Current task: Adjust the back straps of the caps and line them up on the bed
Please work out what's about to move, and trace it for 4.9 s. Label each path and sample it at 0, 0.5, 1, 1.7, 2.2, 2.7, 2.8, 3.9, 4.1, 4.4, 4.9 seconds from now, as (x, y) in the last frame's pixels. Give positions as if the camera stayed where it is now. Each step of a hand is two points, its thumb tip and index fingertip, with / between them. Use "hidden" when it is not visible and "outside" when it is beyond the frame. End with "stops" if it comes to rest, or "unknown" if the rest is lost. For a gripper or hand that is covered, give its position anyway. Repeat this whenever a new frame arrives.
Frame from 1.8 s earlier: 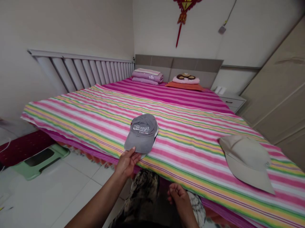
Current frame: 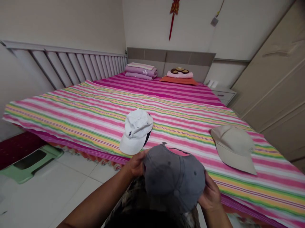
gray cap with "Always" lettering: (174, 178) (176, 194) (171, 200) (169, 201) stops
left hand: (147, 155)/(158, 152) (157, 161)/(162, 159) (164, 161)/(167, 161) (168, 163)/(169, 160) (167, 162)/(167, 159) (168, 162)/(168, 160) (168, 163)/(168, 160) (167, 163)/(166, 166) (168, 168)/(164, 169) (163, 166)/(159, 168) (165, 166)/(162, 168)
right hand: (203, 171)/(192, 169) (206, 179)/(199, 175) (208, 180)/(201, 179) (180, 163)/(179, 170) (175, 162)/(176, 168) (172, 164)/(173, 170) (173, 165)/(173, 170) (170, 172)/(170, 163) (170, 173)/(169, 167) (171, 173)/(170, 169) (171, 173)/(170, 171)

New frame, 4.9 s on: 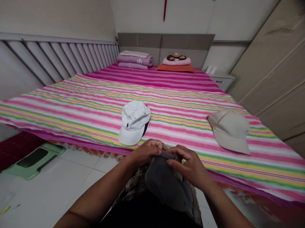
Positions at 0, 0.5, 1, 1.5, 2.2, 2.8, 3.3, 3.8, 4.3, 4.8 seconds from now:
gray cap with "Always" lettering: (167, 184) (167, 185) (166, 183) (166, 182) (165, 181) (164, 181) (165, 182) (162, 180) stops
left hand: (163, 153)/(160, 155) (171, 157)/(175, 153) (171, 156)/(169, 155) (171, 156)/(171, 157) (170, 154)/(167, 153) (169, 153)/(167, 153) (171, 155)/(170, 155) (166, 152)/(164, 152) (164, 148)/(164, 151) (165, 151)/(164, 152)
right hand: (169, 159)/(167, 156) (176, 149)/(175, 150) (179, 147)/(179, 150) (179, 144)/(178, 147) (175, 152)/(174, 149) (176, 154)/(175, 153) (173, 157)/(176, 156) (167, 160)/(165, 149) (168, 158)/(168, 154) (169, 159)/(168, 153)

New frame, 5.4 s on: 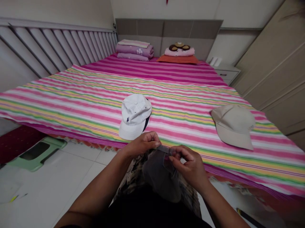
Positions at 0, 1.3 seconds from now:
left hand: (161, 143)/(157, 144) (165, 145)/(169, 147)

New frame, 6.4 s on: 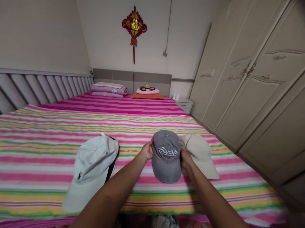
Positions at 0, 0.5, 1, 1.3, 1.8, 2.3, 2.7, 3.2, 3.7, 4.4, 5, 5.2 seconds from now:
gray cap with "Always" lettering: (166, 155) (166, 157) (166, 158) (162, 161) stops
white cap with small dark logo: (93, 169) (93, 169) (93, 169) (93, 169) (92, 168) (75, 165) (67, 165) (109, 189) (116, 223) outside outside outside
left hand: (155, 141)/(158, 141) (157, 145)/(159, 147) (157, 161)/(156, 155) (126, 187)/(125, 183) (81, 189)/(84, 181) (65, 186)/(68, 176) (55, 193)/(55, 183) outside/(108, 214) (95, 206)/(108, 198) (85, 187)/(107, 178) (83, 209)/(97, 201) (83, 219)/(101, 207)

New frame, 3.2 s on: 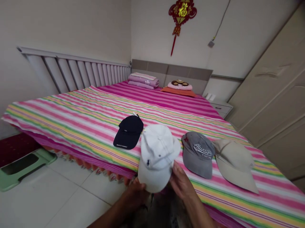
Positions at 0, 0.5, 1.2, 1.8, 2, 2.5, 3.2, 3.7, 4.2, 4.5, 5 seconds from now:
white cap with small dark logo: (158, 156) (164, 179) (164, 183) (165, 195) (166, 200) (163, 209) (164, 217) (163, 213) stops
left hand: (146, 187)/(149, 173) (143, 164)/(149, 163) (135, 150)/(150, 150) (146, 160)/(151, 160) (151, 165)/(156, 164) (167, 167)/(166, 165) (171, 186)/(175, 173) (169, 166)/(171, 163) stops
right hand: (173, 165)/(163, 157) (183, 167)/(170, 172) (196, 169)/(180, 168) (194, 191)/(184, 179) (204, 196)/(188, 182) (219, 204)/(206, 200) (203, 178)/(197, 184) (191, 175)/(194, 186) (188, 175)/(191, 186) (187, 174)/(190, 185) (185, 172)/(187, 184)

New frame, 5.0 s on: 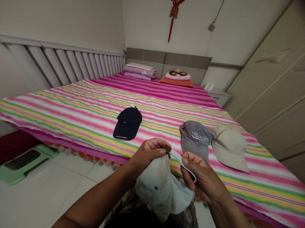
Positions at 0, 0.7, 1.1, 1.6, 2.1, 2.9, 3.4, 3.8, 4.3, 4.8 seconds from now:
white cap with small dark logo: (161, 189) (164, 193) (165, 194) (165, 195) (163, 193) (162, 192) (161, 192) (160, 190) stops
left hand: (167, 152)/(168, 147) (170, 156)/(171, 149) (172, 157)/(174, 151) (171, 158)/(174, 152) (169, 157)/(172, 151) (168, 156)/(169, 150) (168, 156)/(169, 151) (167, 154)/(168, 149) (166, 154)/(167, 148) (158, 147)/(168, 146)
right hand: (182, 155)/(185, 166) (178, 160)/(179, 168) (177, 158)/(177, 168) (176, 158)/(178, 167) (175, 157)/(176, 167) (172, 155)/(175, 162) (171, 155)/(173, 160) stops

